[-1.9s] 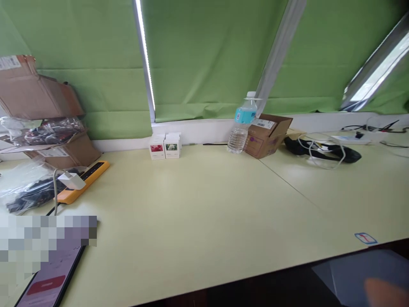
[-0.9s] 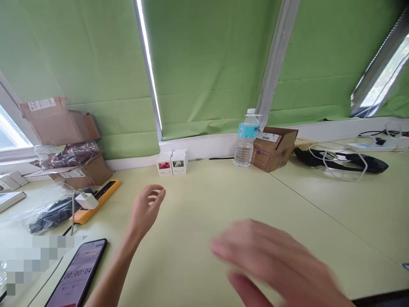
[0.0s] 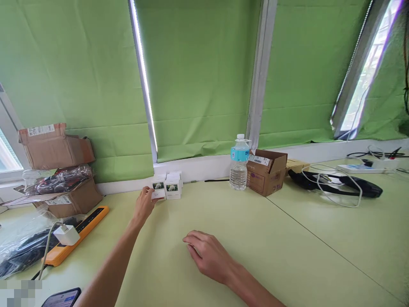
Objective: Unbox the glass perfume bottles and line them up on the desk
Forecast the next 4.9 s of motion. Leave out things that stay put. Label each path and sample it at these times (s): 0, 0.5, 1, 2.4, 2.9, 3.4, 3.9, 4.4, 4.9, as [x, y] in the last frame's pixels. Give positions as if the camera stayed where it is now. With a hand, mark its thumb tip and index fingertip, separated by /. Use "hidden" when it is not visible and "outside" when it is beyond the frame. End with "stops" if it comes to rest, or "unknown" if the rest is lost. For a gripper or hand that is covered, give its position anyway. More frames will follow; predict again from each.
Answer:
white perfume box with red flower picture: [156, 200] [183, 237] [181, 236] [186, 240] [184, 248] [181, 259] [181, 259] [182, 249] [185, 237]
gold perfume cap: hidden hidden hidden hidden [186, 238] [178, 246] [177, 245] [177, 235] [181, 237]
left hand: [157, 198]/[156, 192] [190, 249]/[185, 222] [187, 249]/[180, 222] [191, 253]/[178, 226] [179, 247]/[181, 233] [178, 257]/[175, 246] [176, 256]/[165, 246] [176, 248]/[168, 241] [178, 249]/[181, 245]
right hand: [192, 247]/[182, 246] [192, 228]/[179, 228] [183, 231]/[178, 235] [193, 242]/[185, 241] [188, 246]/[179, 242] [186, 244]/[180, 248] [187, 249]/[183, 251] [193, 232]/[198, 240] [189, 234]/[184, 237]

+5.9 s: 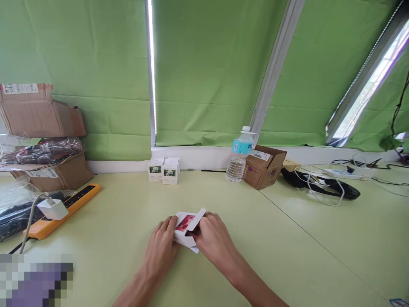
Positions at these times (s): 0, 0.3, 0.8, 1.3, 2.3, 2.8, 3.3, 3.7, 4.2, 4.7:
white perfume box with red flower picture: [185, 230] [181, 228] [179, 224] [179, 219] [181, 215] [175, 212] [161, 206] [156, 197] [152, 200] [153, 199]
glass perfume bottle: hidden hidden hidden hidden hidden [192, 212] [197, 213] [200, 220] [198, 218] [200, 217]
gold perfume cap: hidden hidden hidden [196, 217] [202, 213] [205, 210] [213, 204] [204, 202] [202, 202] [218, 207]
left hand: [169, 240]/[181, 221] [163, 238]/[172, 217] [164, 235]/[169, 216] [165, 228]/[168, 214] [172, 224]/[179, 209] [165, 220]/[172, 205] [155, 214]/[161, 202] [159, 205]/[154, 203] [155, 203]/[150, 197] [157, 204]/[145, 193]
right hand: [196, 230]/[195, 239] [188, 230]/[187, 235] [186, 226]/[188, 233] [189, 220]/[192, 223] [196, 216]/[203, 223] [199, 210]/[201, 216] [208, 209]/[214, 216] [211, 213]/[212, 212] [208, 210]/[207, 212] [218, 214]/[217, 209]

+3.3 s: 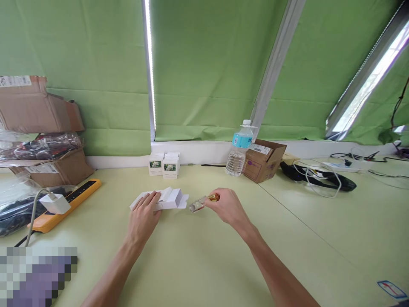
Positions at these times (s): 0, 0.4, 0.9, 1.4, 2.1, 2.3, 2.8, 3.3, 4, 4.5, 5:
white perfume box with red flower picture: [162, 200] [157, 191] [153, 194] stops
glass perfume bottle: [197, 206] [201, 212] [199, 210] [200, 209] [200, 210] [202, 209] [202, 209] [202, 209] [197, 198] [207, 172] [210, 174]
gold perfume cap: [213, 197] [204, 195] [202, 195] [219, 200] [205, 197] [216, 209] [214, 208] [214, 207] stops
left hand: [156, 207]/[162, 195] [160, 198]/[156, 196] [157, 196]/[151, 191] [158, 198]/[146, 187] [188, 226]/[192, 213] [186, 227]/[190, 217] [185, 229]/[189, 223] [184, 229]/[188, 224] [185, 231]/[189, 226] [190, 234]/[189, 219] [190, 235]/[189, 222]
right hand: [209, 201]/[215, 208] [212, 205]/[212, 204] [209, 202]/[207, 205] [218, 206]/[217, 202] [199, 199]/[201, 199] [211, 191]/[208, 195] [222, 211]/[218, 208] [221, 211]/[219, 207] [194, 203]/[200, 192] [207, 173]/[211, 171] [214, 214]/[215, 210]

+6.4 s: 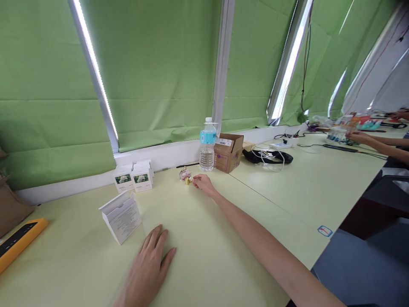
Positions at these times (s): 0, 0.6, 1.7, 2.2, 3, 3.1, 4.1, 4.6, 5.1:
white perfume box with red flower picture: [122, 217] [122, 217] [126, 218] [115, 215] [105, 210] [101, 210] [65, 187] [61, 188] [61, 190]
white cardboard insert: hidden hidden [163, 182] [163, 198] [158, 207] [158, 207] [151, 208] [153, 209] [159, 202]
left hand: [172, 250]/[169, 234] [129, 224]/[107, 210] [124, 227]/[120, 220] [115, 227]/[106, 219] [104, 229]/[99, 225] [101, 227]/[96, 225] [69, 204]/[57, 205] [80, 195]/[70, 194] [136, 217]/[131, 205]
right hand: [192, 179]/[192, 177] [189, 181]/[187, 182] [184, 179]/[183, 178] [178, 186]/[177, 189] [171, 195]/[171, 196] [171, 196]/[170, 197] [167, 208]/[164, 205] [166, 207]/[164, 206] [169, 198]/[166, 196]

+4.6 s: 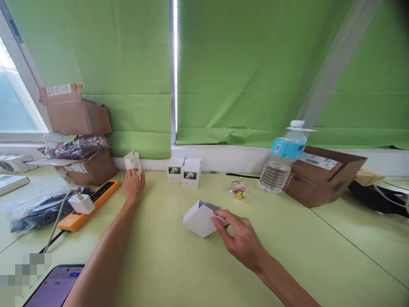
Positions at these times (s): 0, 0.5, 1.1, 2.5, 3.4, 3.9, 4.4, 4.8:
white cardboard insert: [203, 219] [211, 215] [197, 233] [124, 202] [120, 207] stops
left hand: [143, 174]/[137, 171] [181, 216]/[179, 201] unknown
right hand: [216, 223]/[213, 219] [222, 214]/[216, 209] [212, 221]/[204, 220] [203, 235]/[201, 220] stops

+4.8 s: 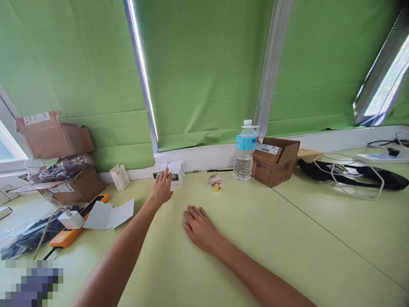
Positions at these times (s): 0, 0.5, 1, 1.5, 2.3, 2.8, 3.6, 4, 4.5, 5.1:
white perfume box with green flower picture: [175, 177] [174, 180] [174, 212] [177, 219] [175, 223] [172, 216] [171, 221] [172, 223] stops
left hand: [172, 191]/[172, 175] [174, 186]/[176, 180] [180, 207]/[176, 194] [185, 228]/[176, 201] [184, 239]/[173, 210] [174, 230]/[163, 206] [177, 236]/[169, 206] [179, 240]/[170, 207] stops
right hand: [186, 225]/[184, 215] [186, 224]/[184, 214] [183, 224]/[182, 202] [181, 212]/[175, 211] [177, 226]/[173, 228] [177, 206]/[179, 195] [178, 214]/[174, 218] [174, 215]/[190, 224] [178, 220]/[191, 228] [184, 223]/[178, 219]

